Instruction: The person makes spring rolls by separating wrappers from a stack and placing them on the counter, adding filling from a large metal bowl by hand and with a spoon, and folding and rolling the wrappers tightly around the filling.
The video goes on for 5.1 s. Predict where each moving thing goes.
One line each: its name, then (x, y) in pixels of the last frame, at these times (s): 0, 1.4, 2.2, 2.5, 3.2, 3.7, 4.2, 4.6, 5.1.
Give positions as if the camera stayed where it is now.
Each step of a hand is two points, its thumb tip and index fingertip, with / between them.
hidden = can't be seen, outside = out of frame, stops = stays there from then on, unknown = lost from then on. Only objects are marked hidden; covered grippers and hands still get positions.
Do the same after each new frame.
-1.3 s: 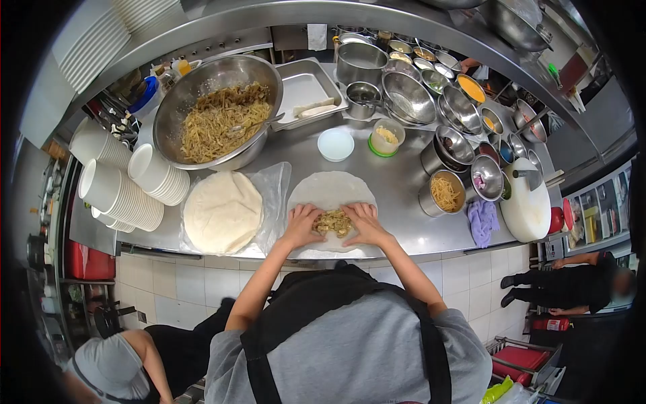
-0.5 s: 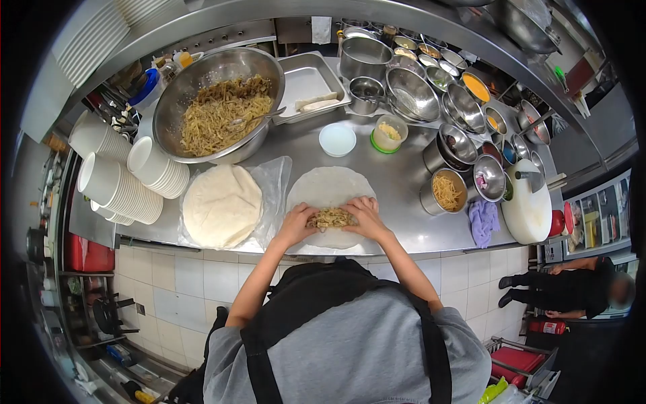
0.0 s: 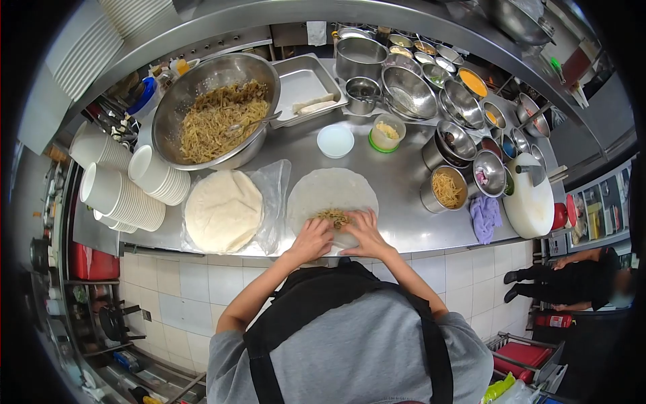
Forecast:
pinch of shredded vegetable filling: hidden hidden (218, 103) (319, 170) hidden hidden hidden hidden hidden
left hand: (331, 246)/(330, 239) (311, 218)/(312, 210) (285, 220)/(286, 210) (294, 217)/(296, 208) (306, 222)/(307, 216) (325, 227)/(324, 208) (322, 228)/(324, 212) (320, 228)/(319, 222) (320, 231)/(321, 212)
right hand: (343, 247)/(344, 228) (208, 126)/(208, 118) (220, 107)/(221, 102) (325, 172)/(323, 167) (356, 216)/(354, 215) (344, 229)/(344, 209) (353, 226)/(354, 210) (350, 222)/(351, 220) (342, 233)/(341, 207)

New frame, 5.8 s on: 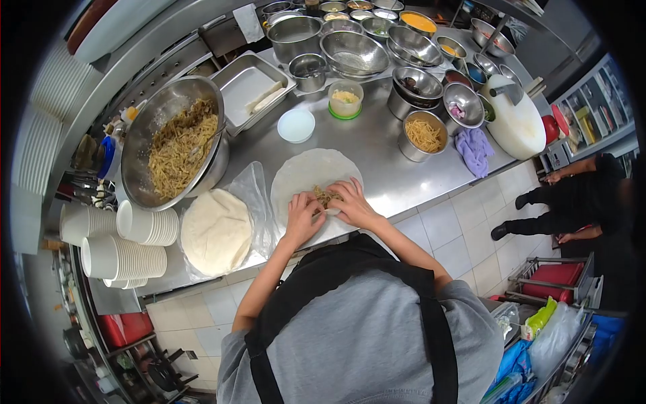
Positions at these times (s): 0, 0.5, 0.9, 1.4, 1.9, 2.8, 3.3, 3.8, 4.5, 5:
round spring roll wrapper: (317, 186) (316, 182) (316, 177) (316, 177) (313, 180) (309, 182) (307, 179) (301, 184) (306, 180) (305, 177)
left hand: (324, 218)/(320, 209) (309, 201)/(306, 197) (307, 191)/(305, 189) (306, 182)/(310, 177) (312, 210)/(310, 190) (310, 201)/(307, 190) (307, 187)/(302, 184) (319, 186)/(318, 175) (324, 190)/(329, 179) (326, 190)/(321, 179)
right hand: (337, 214)/(331, 205) (327, 193)/(327, 186) (322, 199)/(318, 187) (320, 201)/(314, 191) (322, 203)/(316, 193) (321, 198)/(320, 187) (316, 182)/(319, 178) (329, 182)/(324, 174) (341, 175)/(338, 175) (338, 184)/(332, 180)

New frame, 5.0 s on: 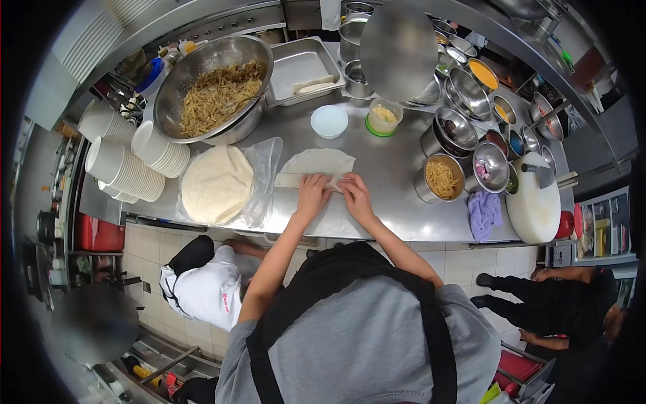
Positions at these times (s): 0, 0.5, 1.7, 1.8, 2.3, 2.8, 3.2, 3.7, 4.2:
left hand: (330, 190)/(330, 178) (325, 194)/(329, 179) (306, 188)/(305, 177) (309, 190)/(307, 177) (310, 178)/(311, 170) (309, 174)/(312, 164) (303, 180)/(312, 167) (316, 190)/(321, 176) (315, 190)/(321, 177)
right hand: (343, 189)/(339, 183) (340, 195)/(336, 190) (340, 196)/(335, 190) (339, 195)/(335, 188) (338, 175)/(337, 171) (339, 178)/(336, 168) (340, 186)/(336, 172) (334, 176)/(333, 166) (335, 139)/(330, 136)

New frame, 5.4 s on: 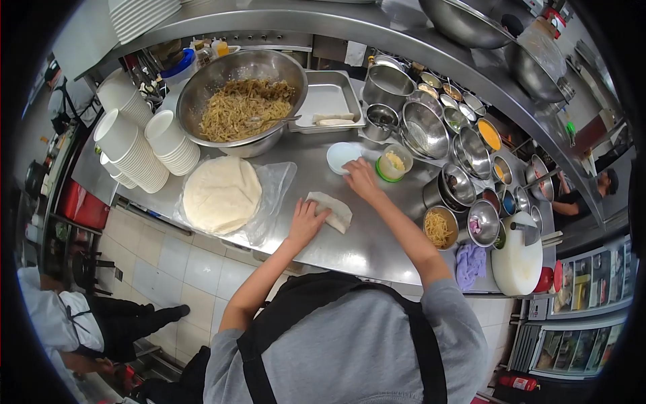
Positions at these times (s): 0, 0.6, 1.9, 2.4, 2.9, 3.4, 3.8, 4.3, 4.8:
round spring roll wrapper: (330, 211) (328, 210) (328, 205) (335, 202) (337, 199) (339, 195) (334, 203) (348, 193) (353, 140)
left hand: (322, 221)/(329, 211) (322, 220)/(328, 209) (323, 220)/(330, 210) (314, 212)/(325, 205) (321, 198)/(324, 196) (321, 200)/(330, 194) (313, 209)/(328, 201) (329, 201)/(343, 189) (341, 156)/(348, 142)
right hand: (345, 176)/(343, 169) (349, 222)/(340, 211) (348, 225)/(346, 215) (341, 228)/(345, 214) (347, 217)/(351, 217) (342, 218)/(345, 210) (342, 224)/(344, 214) (362, 202)/(366, 196) (379, 218)/(385, 209)

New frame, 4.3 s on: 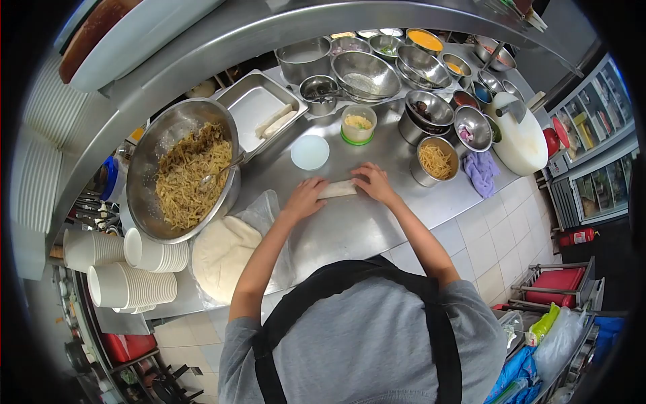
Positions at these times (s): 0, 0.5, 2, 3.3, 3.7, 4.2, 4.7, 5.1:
round spring roll wrapper: (337, 189) (307, 141) (270, 122) stops
round spring roll wrapper: hidden hidden (224, 266) (226, 276) (224, 262) (257, 251) (298, 236) (314, 205)
left hand: (323, 202)/(328, 183) (306, 156)/(304, 138) (226, 275)/(219, 273) (210, 291)/(202, 282) (213, 268)/(204, 256) (241, 258)/(239, 235) (304, 228)/(296, 215) (287, 223)/(283, 220)
right hand: (353, 182)/(353, 174) (379, 190)/(379, 178) (236, 250)/(232, 245) (217, 272)/(207, 270) (218, 255)/(206, 240) (246, 232)/(231, 205) (303, 234)/(294, 210) (343, 199)/(348, 183)

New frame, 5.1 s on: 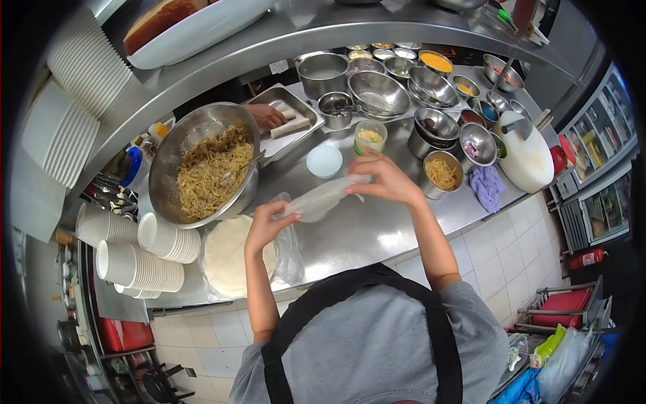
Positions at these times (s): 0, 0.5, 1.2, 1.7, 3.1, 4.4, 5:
round spring roll wrapper: (323, 198) (342, 220) (337, 212) (328, 219) stops
metal spoon: (243, 167) (243, 167) (240, 167) (237, 168) (210, 179) (205, 183) (227, 166)
left hand: (298, 216)/(295, 214) (311, 200)/(311, 196) (307, 196)/(308, 186) (230, 228)/(224, 223) (200, 214)/(172, 220) (206, 204)/(195, 198) (196, 184)/(187, 179)
right hand: (349, 192)/(355, 179) (360, 191)/(364, 189) (360, 194)/(361, 184) (241, 165)/(239, 160) (215, 175)/(215, 173) (211, 176)/(212, 174) (218, 164)/(216, 166)

